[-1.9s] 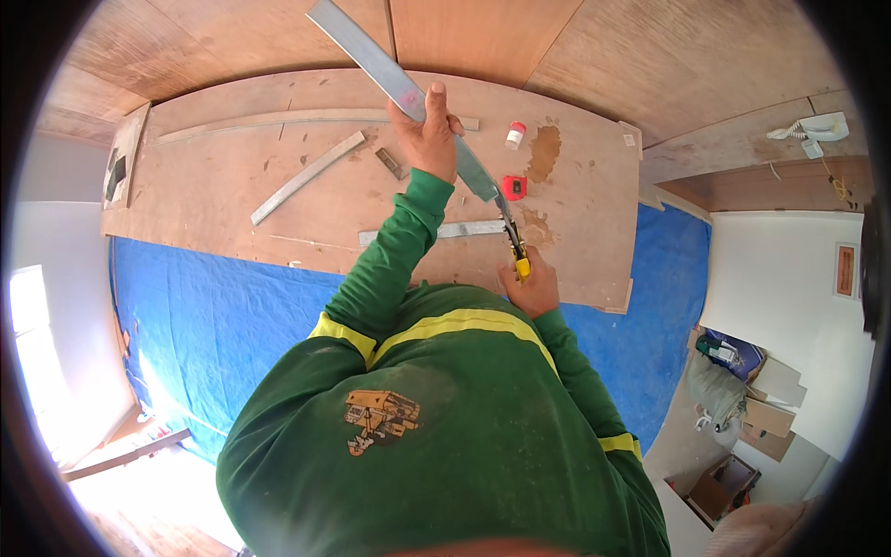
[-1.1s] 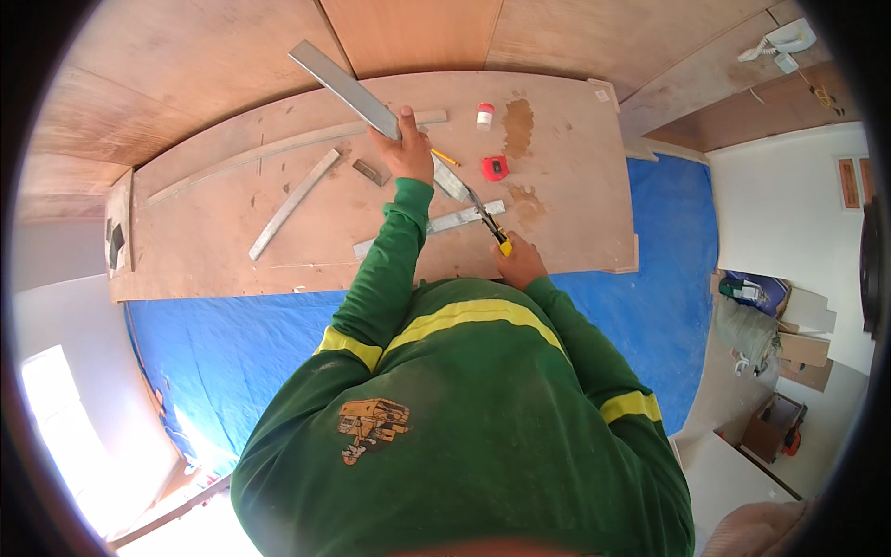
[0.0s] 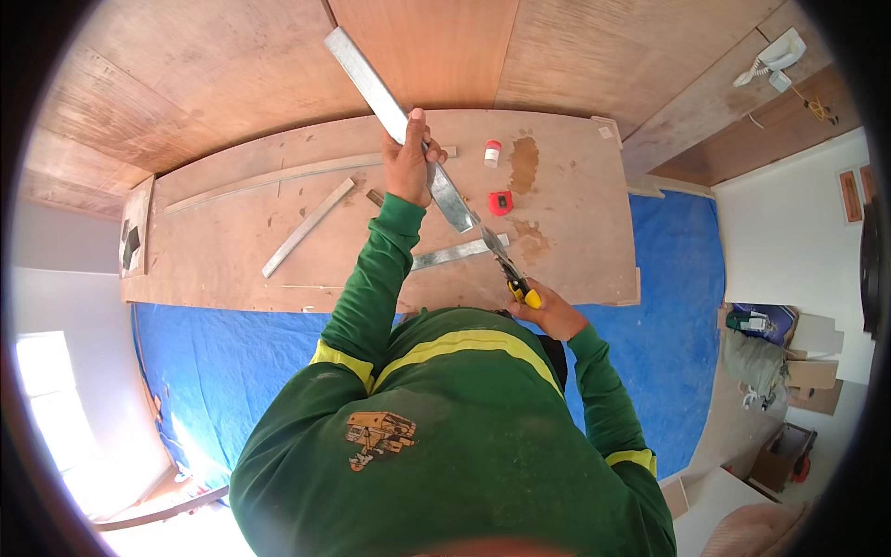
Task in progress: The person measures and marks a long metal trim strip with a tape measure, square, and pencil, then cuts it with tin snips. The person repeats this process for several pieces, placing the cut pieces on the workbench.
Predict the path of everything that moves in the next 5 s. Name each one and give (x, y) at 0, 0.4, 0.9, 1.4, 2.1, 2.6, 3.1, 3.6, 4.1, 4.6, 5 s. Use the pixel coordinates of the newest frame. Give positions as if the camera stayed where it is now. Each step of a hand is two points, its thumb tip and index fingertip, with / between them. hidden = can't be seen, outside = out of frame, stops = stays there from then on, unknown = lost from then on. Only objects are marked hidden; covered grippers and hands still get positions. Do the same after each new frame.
short metal trim strip: (406, 135) (434, 120) (398, 143) (337, 169) (447, 242) (481, 266) (502, 294) (486, 291) (480, 268) (501, 287) (514, 297)
yellow-handled tin snips: (512, 274) (515, 274) (525, 276) (499, 282) (533, 339) (560, 364) (577, 360) (585, 339) (579, 318) (566, 337) (577, 345)
left hand: (418, 111)/(416, 120) (473, 145)/(462, 133) (405, 129)/(409, 135) (346, 149)/(343, 151) (456, 259)/(451, 230) (485, 278)/(485, 249) (514, 311)/(508, 283) (504, 306)/(516, 269) (498, 285)/(515, 254) (576, 289)/(559, 278) (591, 300)/(568, 290)
right hand: (509, 308)/(511, 296) (518, 304)/(527, 287) (518, 307)/(518, 300) (491, 296)/(496, 305) (531, 331)/(515, 342) (543, 370)/(535, 369) (560, 387)/(562, 378) (570, 368)/(588, 336) (565, 345)/(580, 324) (550, 359)/(565, 340) (558, 364)/(575, 348)

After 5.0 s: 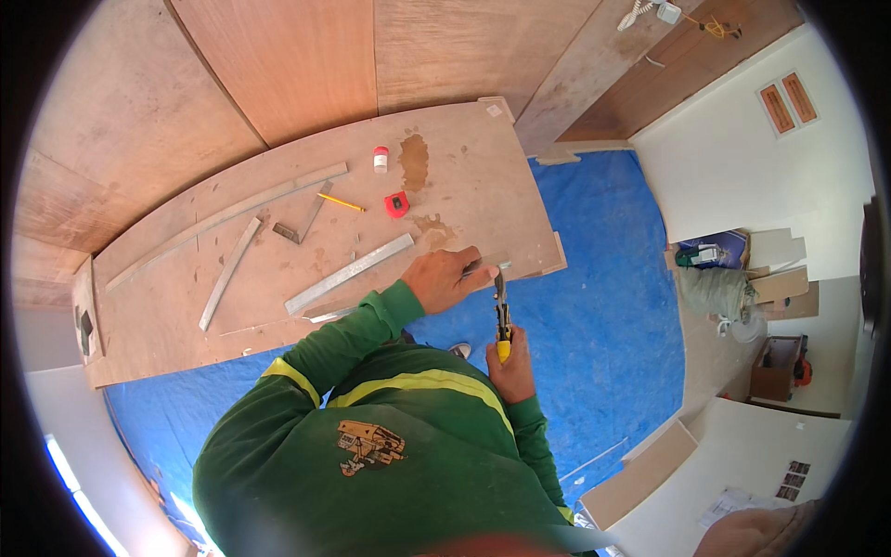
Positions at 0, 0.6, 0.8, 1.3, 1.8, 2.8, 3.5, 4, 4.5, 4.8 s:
short metal trim strip: (415, 291) (415, 289) (417, 287) (420, 292) (404, 285) (409, 290) (407, 288) (405, 222) (377, 136) (429, 129)
yellow-handled tin snips: (503, 323) (506, 322) (507, 323) (510, 324) (494, 312) (494, 321) (494, 309) (488, 266) (474, 306) (494, 304)
left hand: (492, 274)/(471, 270) (500, 272)/(474, 273) (502, 274)/(476, 273) (506, 281)/(480, 278) (482, 266)/(458, 264) (482, 274)/(458, 276) (486, 279)/(461, 265) (422, 242)/(447, 259) (342, 119)/(381, 119) (403, 103)/(447, 121)
right hand: (488, 347)/(502, 327) (489, 346)/(505, 333) (489, 344)/(503, 335) (491, 340)/(497, 344) (484, 336)/(496, 324) (483, 344)/(498, 327) (474, 326)/(482, 332) (470, 284)/(476, 292) (467, 340)/(473, 326) (486, 340)/(491, 321)

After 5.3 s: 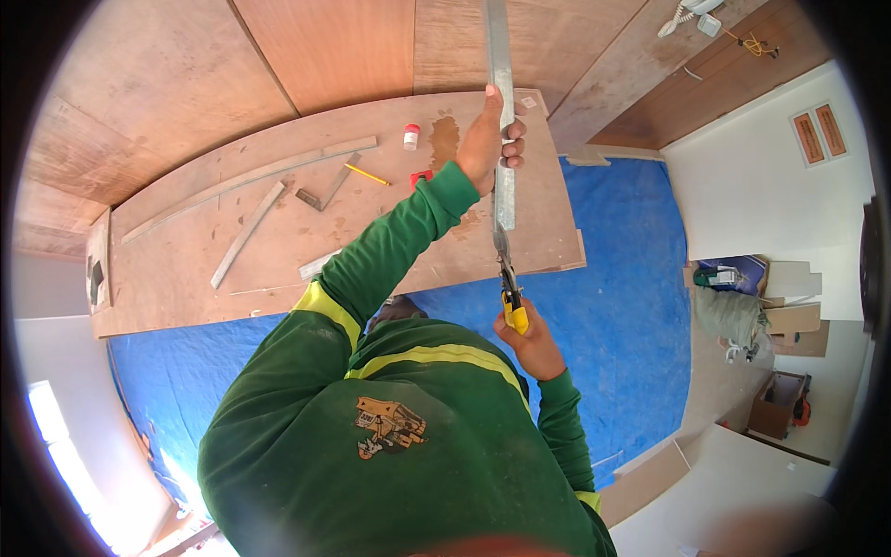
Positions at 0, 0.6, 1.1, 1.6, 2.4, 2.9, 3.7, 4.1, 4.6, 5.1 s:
short metal trim strip: (503, 109) (542, 140) (562, 187) (470, 121) (467, 117) (543, 274) (405, 127) (425, 117) (451, 122) (526, 226)
yellow-handled tin snips: (511, 290) (509, 302) (502, 303) (503, 296) (489, 284) (490, 292) (488, 283) (494, 273) (504, 269) (503, 271)
left hand: (488, 81)/(523, 116) (538, 98)/(560, 142) (580, 189)/(569, 190) (477, 111)/(479, 133) (486, 125)/(471, 133) (532, 287)/(538, 264) (402, 121)/(418, 134) (433, 122)/(436, 133) (467, 130)/(464, 144) (528, 233)/(523, 220)
right hand: (496, 323)/(503, 309) (486, 330)/(494, 319) (484, 328)/(489, 327) (492, 326)/(514, 304) (480, 318)/(499, 297) (483, 318)/(500, 299) (485, 322)/(494, 298) (487, 310)/(507, 281) (491, 303)/(510, 285) (502, 302)/(516, 285)

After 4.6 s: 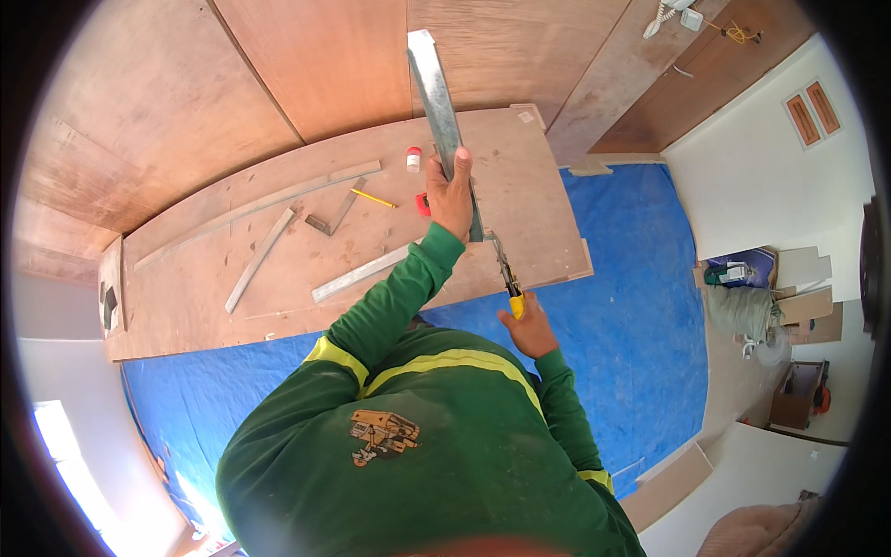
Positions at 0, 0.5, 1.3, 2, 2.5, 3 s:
short metal trim strip: (448, 142) (529, 238) (400, 182) (492, 202) (511, 211) (524, 219)
yellow-handled tin snips: (511, 283) (510, 285) (473, 300) (497, 316) (503, 316) (506, 322)
left hand: (464, 149)/(463, 163) (532, 245)/(526, 232) (404, 152)/(416, 151) (514, 188)/(525, 167) (539, 203)/(552, 188) (551, 213)/(563, 192)
right hand: (501, 316)/(518, 297) (511, 315)/(524, 298) (482, 328)/(479, 300) (507, 345)/(498, 304) (508, 344)/(504, 311) (506, 345)/(509, 320)

